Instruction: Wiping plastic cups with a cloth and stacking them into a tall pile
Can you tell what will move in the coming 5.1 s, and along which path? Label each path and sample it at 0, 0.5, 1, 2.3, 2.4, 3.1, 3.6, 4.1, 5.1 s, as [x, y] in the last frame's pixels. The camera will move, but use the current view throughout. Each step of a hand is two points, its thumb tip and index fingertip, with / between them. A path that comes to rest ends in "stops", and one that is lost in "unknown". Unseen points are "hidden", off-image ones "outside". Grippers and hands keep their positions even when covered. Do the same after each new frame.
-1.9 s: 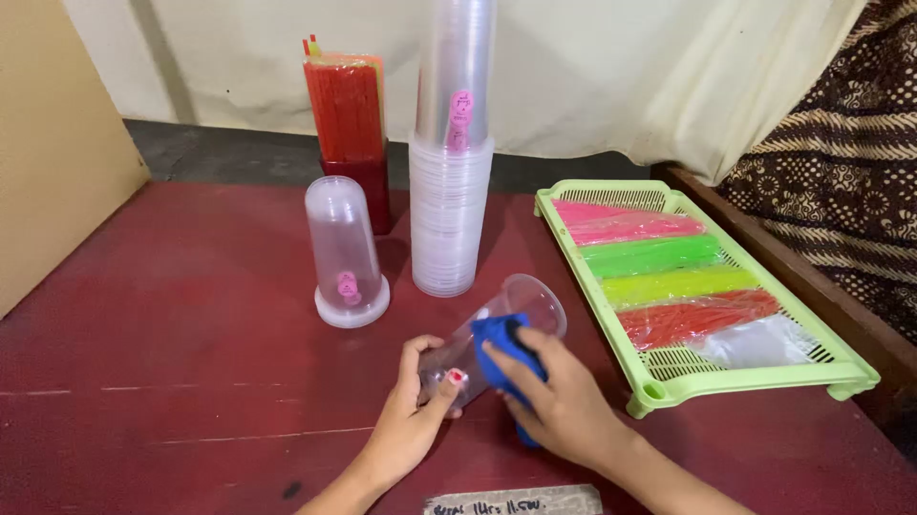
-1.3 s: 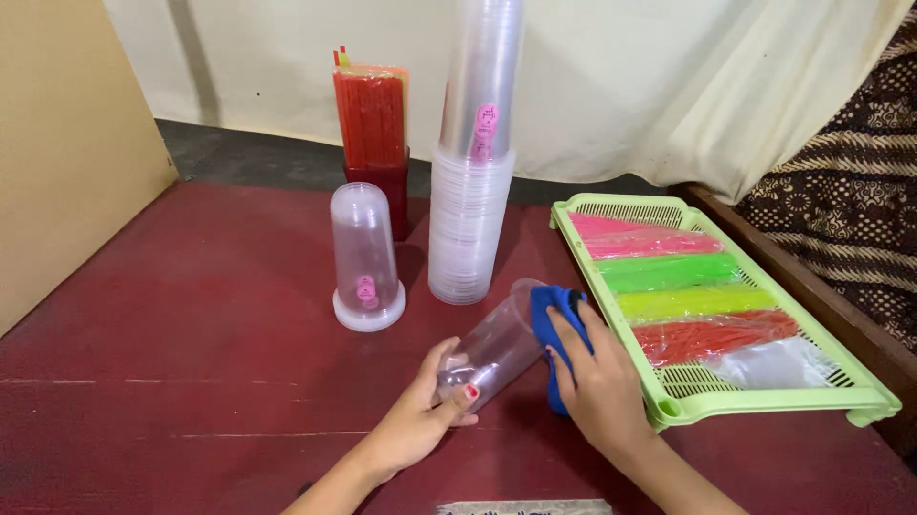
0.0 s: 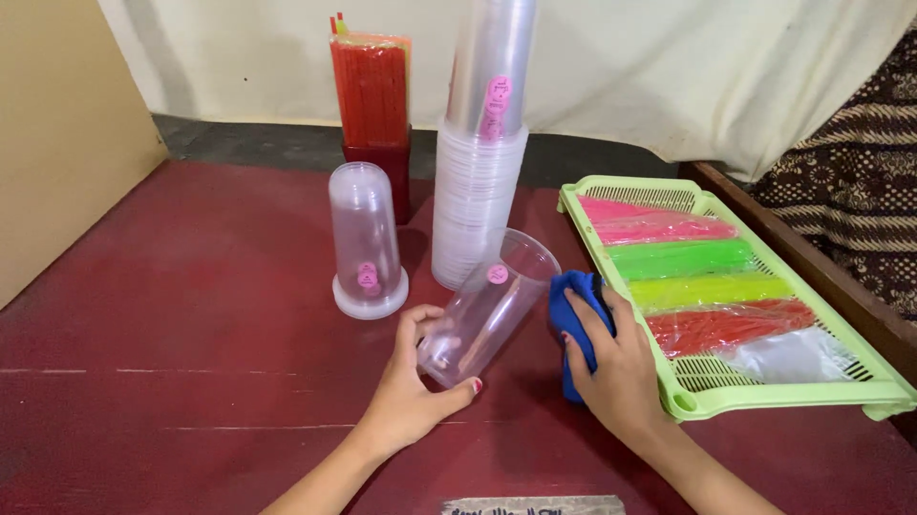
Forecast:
clear plastic cup with pink sticker: [487, 310] [482, 268] [428, 350] [359, 188] [364, 204] [378, 235] [376, 246] [376, 251] hidden
short stack of clear plastic cups: [365, 240] [365, 240] [365, 240] [365, 240] [365, 240] [365, 240] [352, 264] [356, 261] [389, 217]
left hand: [475, 385]/[443, 318] [437, 342]/[366, 226] [354, 349]/[403, 268] [342, 271]/[283, 207] [360, 300]/[298, 213] [388, 331]/[346, 242] [375, 327]/[353, 252] [370, 332]/[345, 263] [407, 312]/[342, 230]
right hand: [572, 337]/[572, 292] [573, 332]/[590, 278] [466, 425]/[481, 308] [358, 248]/[390, 164] [368, 265]/[397, 184] [369, 294]/[401, 209] [371, 307]/[399, 227] [368, 316]/[395, 237] [380, 277]/[405, 245]

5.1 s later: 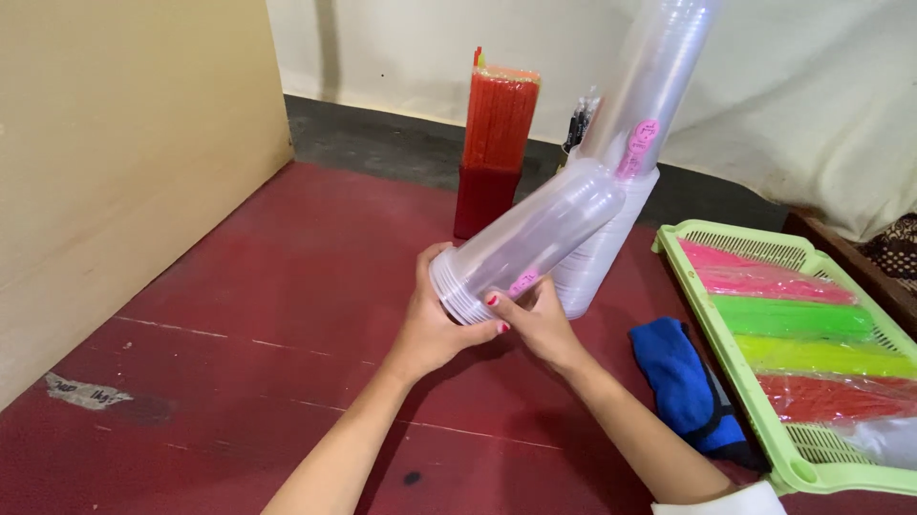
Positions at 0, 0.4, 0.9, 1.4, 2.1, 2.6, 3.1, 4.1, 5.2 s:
short stack of clear plastic cups: [524, 243] [518, 228] [519, 225] [500, 256] [466, 264] stops
left hand: [509, 332]/[454, 246] [506, 322]/[460, 254] [490, 305]/[470, 255] [472, 308]/[430, 232] [431, 283]/[454, 301] [437, 287]/[449, 315] [439, 291]/[447, 317] [431, 290]/[459, 310] [435, 287]/[464, 304]
right hand: [482, 294]/[504, 267] [477, 295]/[513, 241] [478, 290]/[533, 219] [469, 316]/[518, 237] [499, 272]/[472, 294] [499, 287]/[487, 306] [496, 290]/[486, 305] [511, 278]/[489, 302] [502, 273]/[489, 296]

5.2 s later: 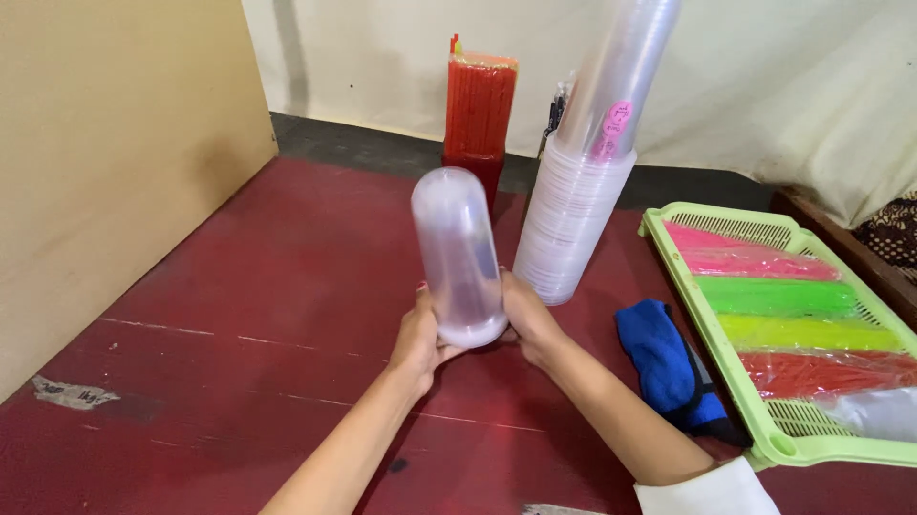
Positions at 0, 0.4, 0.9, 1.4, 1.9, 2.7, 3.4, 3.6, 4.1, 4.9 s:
short stack of clear plastic cups: [458, 259] [467, 260] [497, 233] [427, 191] [430, 204] [430, 221] [422, 230] [435, 247] [462, 241] [469, 233]
left hand: [424, 282]/[454, 298] [431, 292]/[453, 319] [445, 281]/[459, 294] [438, 246]/[415, 225] [421, 249]/[403, 232] [454, 276]/[413, 248] [395, 297]/[412, 249] [420, 296]/[400, 247] [455, 321]/[456, 290] [605, 188]/[514, 99]
right hand: [491, 266]/[480, 289] [491, 289]/[487, 300] [514, 271]/[493, 275] [518, 231]/[495, 266] [454, 292]/[448, 272] [461, 300]/[460, 278] [439, 327]/[447, 264] [441, 326]/[477, 268] [457, 322]/[485, 288] [613, 110]/[678, 86]

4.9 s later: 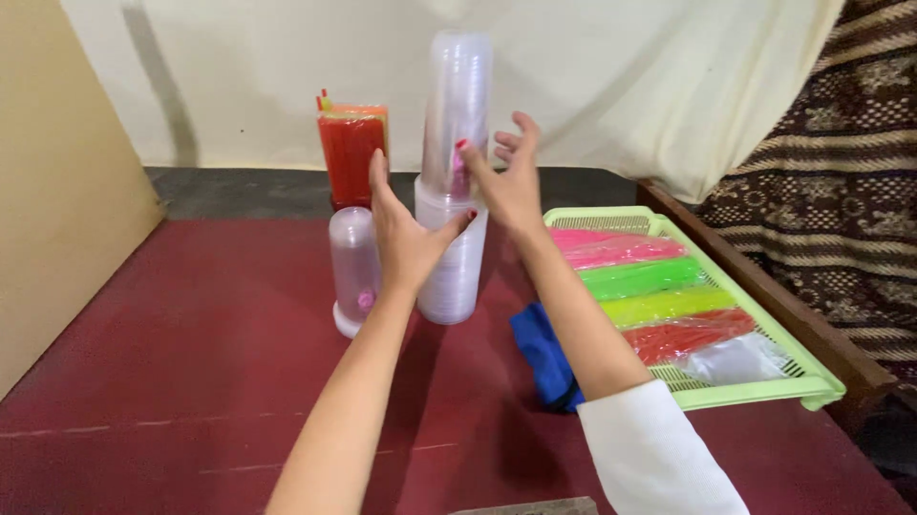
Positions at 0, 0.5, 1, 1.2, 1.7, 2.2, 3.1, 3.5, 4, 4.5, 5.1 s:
tall stack of clear cups with pink stickers: [457, 117] [458, 124] [459, 123] [460, 123] [455, 123] [456, 125] [457, 124] [454, 129] [458, 127] [455, 137] [456, 135]
clear plastic cup with pink sticker: hidden hidden hidden hidden [456, 117] [456, 117] [458, 119] [455, 125] [459, 122] [456, 118] [532, 14]
left hand: [471, 214]/[374, 148] [489, 203]/[397, 147] [488, 206]/[402, 153] [485, 205]/[400, 157] [484, 208]/[398, 156] [478, 207]/[403, 159] [481, 210]/[408, 158] [483, 215]/[407, 165] [484, 216]/[403, 165] [484, 222]/[415, 170] [483, 214]/[428, 169]
right hand: [465, 146]/[517, 119] [441, 130]/[483, 102] [455, 125]/[488, 90] [456, 121]/[490, 88] [427, 111]/[464, 79] [439, 117]/[489, 58] [439, 148]/[452, 120] [450, 136]/[438, 112] [433, 176]/[456, 131] [457, 161]/[431, 128] outside

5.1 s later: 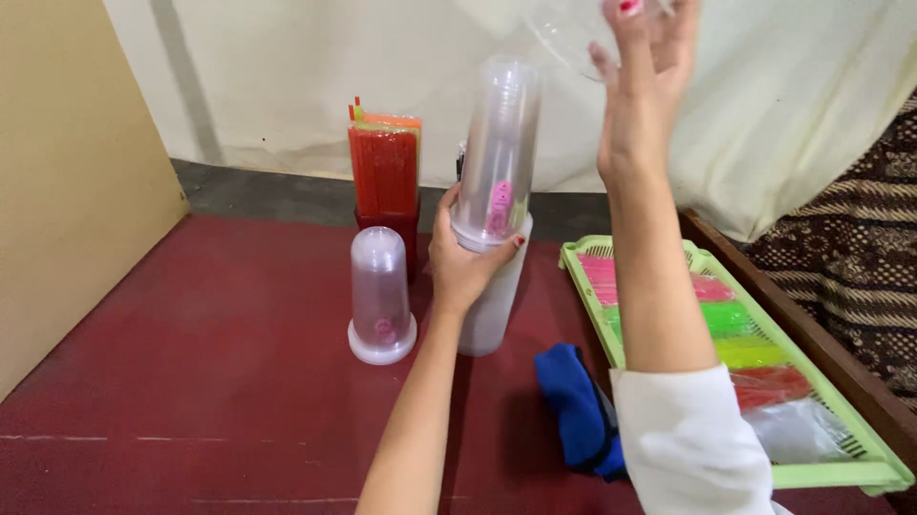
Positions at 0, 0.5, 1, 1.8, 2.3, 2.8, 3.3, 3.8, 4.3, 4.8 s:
blue cloth with black trim: [576, 409] [576, 409] [576, 409] [572, 410] [566, 430] [559, 435] [567, 451] [569, 439] [578, 433] [500, 446]
clear plastic cup with pink sticker: [595, 29] [560, 331] [460, 398] [457, 402] [445, 364] [462, 358] [479, 396] [495, 402] [507, 394] [501, 408]
left hand: [519, 240]/[462, 188] [461, 289]/[458, 245] [466, 400]/[428, 320] [473, 475]/[437, 346] [458, 445]/[434, 364] [430, 402]/[440, 343] [441, 382]/[419, 325] [462, 434]/[435, 338] [481, 426]/[440, 351] [499, 455]/[443, 390]
right hand: [624, 9]/outside [511, 375]/[568, 305] [471, 464]/[496, 391] [560, 428]/[567, 369] [555, 432]/[567, 400] [555, 438]/[554, 385] [549, 438]/[560, 383] [552, 435]/[571, 390] [562, 426]/[582, 384] [508, 465]/[505, 391]

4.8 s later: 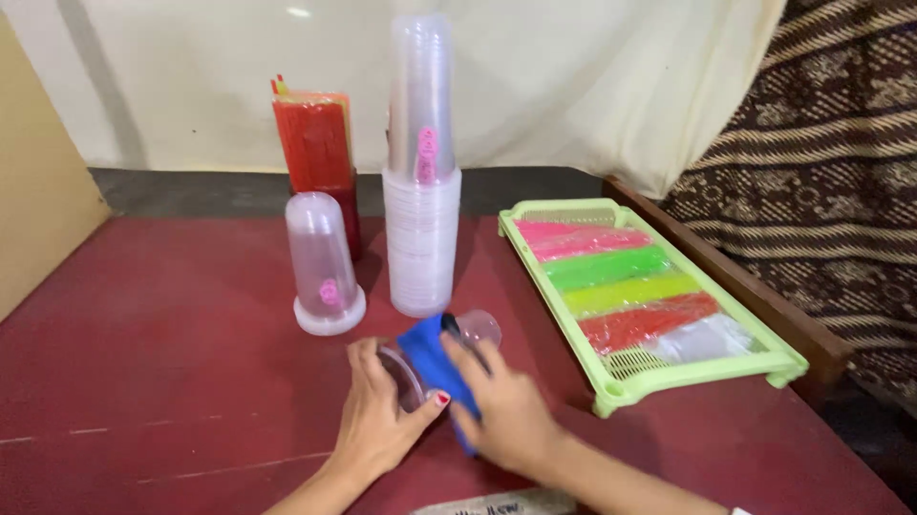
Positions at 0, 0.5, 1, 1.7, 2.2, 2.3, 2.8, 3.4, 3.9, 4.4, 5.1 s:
blue cloth with black trim: [437, 369] [479, 318] [478, 325] [474, 320] [424, 374] [442, 351] [428, 360] [492, 314] [416, 399] [526, 310] [551, 310]
clear plastic cup with pink sticker: [444, 356] [434, 364] [435, 373] [415, 360] [437, 337] [434, 342] [441, 336] [428, 341] [420, 321] [440, 340] [454, 333]
left hand: [446, 398]/[389, 348] [449, 421]/[393, 356] [441, 430]/[397, 359] [412, 387]/[370, 360] [388, 368]/[384, 366] [396, 370]/[389, 370] [385, 355]/[398, 369] [370, 347]/[417, 382] [343, 337]/[413, 362] [366, 330]/[407, 385] [437, 398]/[370, 310]
right hand: [454, 404]/[445, 335] [482, 338]/[486, 296] [482, 346]/[485, 305] [481, 349]/[486, 300] [439, 410]/[436, 357] [462, 387]/[458, 335] [441, 403]/[439, 342] [490, 334]/[508, 288] [436, 432]/[422, 385] [520, 312]/[550, 264] [541, 297]/[536, 305]

